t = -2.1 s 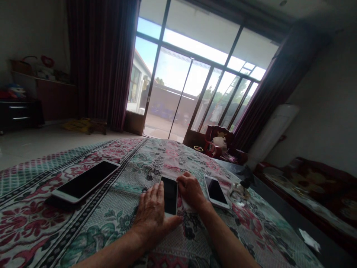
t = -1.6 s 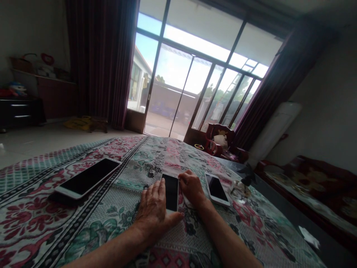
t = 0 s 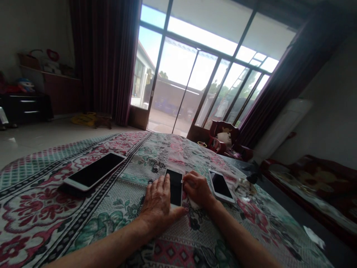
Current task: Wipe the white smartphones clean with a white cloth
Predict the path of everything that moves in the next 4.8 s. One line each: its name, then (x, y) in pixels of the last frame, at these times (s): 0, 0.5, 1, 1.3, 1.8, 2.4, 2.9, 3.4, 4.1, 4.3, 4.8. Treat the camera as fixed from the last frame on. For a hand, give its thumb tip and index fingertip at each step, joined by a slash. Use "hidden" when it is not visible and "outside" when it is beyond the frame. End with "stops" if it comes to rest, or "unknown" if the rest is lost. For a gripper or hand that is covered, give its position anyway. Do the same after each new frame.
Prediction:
white smartphone: (173, 188) (174, 189) (173, 188) (174, 188) (174, 188) (173, 186) (171, 182) stops
white cloth: (194, 204) (194, 203) (183, 198) (194, 207) (194, 209) (194, 213) (193, 210) (194, 211) (195, 214) (195, 215) (198, 209)
left hand: (183, 208)/(167, 175) (184, 207)/(169, 175) (184, 207)/(168, 177) (183, 207)/(169, 176) (183, 208)/(169, 175) (175, 206)/(168, 173) (172, 200)/(163, 174) (169, 199)/(164, 175) (171, 199)/(165, 174) (172, 199)/(163, 175) (179, 202)/(168, 192)
right hand: (186, 183)/(182, 183) (185, 180)/(183, 181) (186, 194)/(183, 193) (185, 183)/(183, 184) (185, 196)/(182, 196) (186, 189)/(184, 190) (183, 183)/(181, 185) (183, 198)/(181, 201) (183, 199)/(180, 202) (185, 190)/(182, 192) (187, 181)/(184, 183)

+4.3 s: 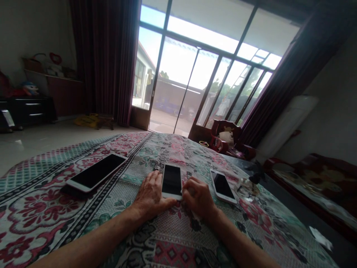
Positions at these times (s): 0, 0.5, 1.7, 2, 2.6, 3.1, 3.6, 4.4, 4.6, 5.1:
white cloth: (196, 216) (199, 210) (198, 205) (204, 205) (199, 203) (211, 210) (203, 203) (206, 207) (216, 213) (201, 204)
left hand: (173, 200)/(165, 175) (180, 203)/(169, 193) (155, 178)/(158, 163) (162, 184)/(161, 167) (166, 197)/(167, 171) stops
right hand: (186, 190)/(184, 193) (188, 181)/(185, 183) (190, 178)/(187, 181) (193, 182)/(190, 186) (190, 176)/(187, 179) (191, 189)/(190, 194) (188, 179)/(186, 184) (189, 183)/(186, 187) (193, 194)/(189, 198) (189, 179)/(186, 182)

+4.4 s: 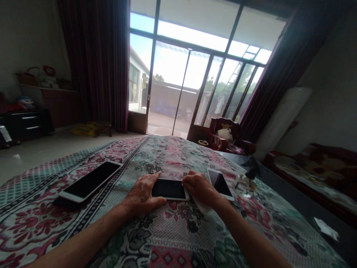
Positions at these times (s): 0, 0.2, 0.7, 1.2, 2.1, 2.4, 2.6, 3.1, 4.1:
white cloth: (203, 207) (212, 212) (198, 204) (208, 214) hidden hidden hidden hidden (191, 213)
right hand: (185, 184)/(183, 188) (189, 195)/(185, 199) (185, 180)/(182, 183) (188, 194)/(184, 196) (189, 198)/(184, 198) (190, 201)/(185, 197) (191, 201)/(185, 197) (190, 199)/(184, 198) (189, 186)/(184, 185)

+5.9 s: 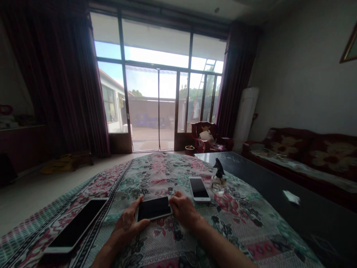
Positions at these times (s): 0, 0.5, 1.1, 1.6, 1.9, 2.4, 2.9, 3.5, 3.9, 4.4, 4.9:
right hand: (172, 203)/(170, 208) (171, 199)/(169, 204) (171, 200)/(170, 206) (173, 209)/(172, 217) (170, 199)/(168, 204) (170, 198)/(167, 201) (172, 201)/(167, 202) (167, 195)/(166, 201) (170, 199)/(169, 204) (176, 211)/(174, 218) (169, 196)/(168, 200)

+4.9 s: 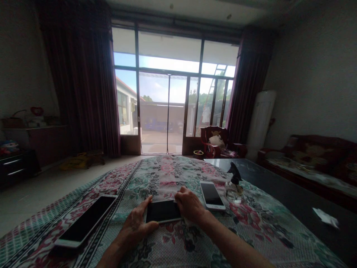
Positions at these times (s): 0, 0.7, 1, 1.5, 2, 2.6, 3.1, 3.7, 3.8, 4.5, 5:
white smartphone: (163, 211) (163, 212) (163, 212) (163, 211) (169, 211) (171, 220) (173, 218) stops
white cloth: hidden (201, 248) (207, 258) (201, 246) (199, 240) (201, 234) (192, 221) (192, 222) (196, 230) (191, 221) (193, 227)
left hand: (154, 221)/(152, 196) (155, 222)/(152, 195) (155, 221)/(151, 196) (149, 224)/(152, 196) (165, 230)/(161, 199) (158, 241)/(164, 201) (165, 242)/(159, 201) (168, 244)/(164, 205) stops
right hand: (179, 200)/(177, 204) (185, 216)/(182, 223) (187, 221)/(184, 230) (189, 212)/(184, 213) (190, 207)/(186, 207) (188, 206)/(184, 207) (183, 194)/(180, 197) (181, 198)/(180, 203) (182, 204)/(181, 210) (179, 198)/(178, 202) (177, 202)/(177, 207)

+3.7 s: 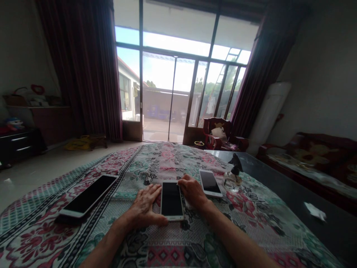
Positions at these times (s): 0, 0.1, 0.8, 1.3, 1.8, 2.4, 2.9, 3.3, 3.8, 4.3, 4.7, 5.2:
white cloth: (189, 205) (192, 212) (188, 204) (189, 209) (191, 213) (190, 209) (191, 217) (195, 238) hidden hidden hidden hidden
left hand: (165, 222)/(163, 188) (165, 222)/(163, 187) (165, 223)/(163, 187) (165, 223)/(164, 187) (165, 223)/(164, 187) (165, 223)/(164, 187) (165, 221)/(163, 188) (165, 220)/(163, 190) (165, 219)/(163, 193) (164, 218)/(164, 196) stops
right hand: (180, 183)/(178, 188) (181, 189)/(179, 194) (178, 183)/(177, 187) (176, 187)/(175, 191) (178, 189)/(177, 194) (178, 186)/(178, 191) (179, 192)/(178, 197) (182, 205)/(180, 210) (185, 215)/(180, 217) stops

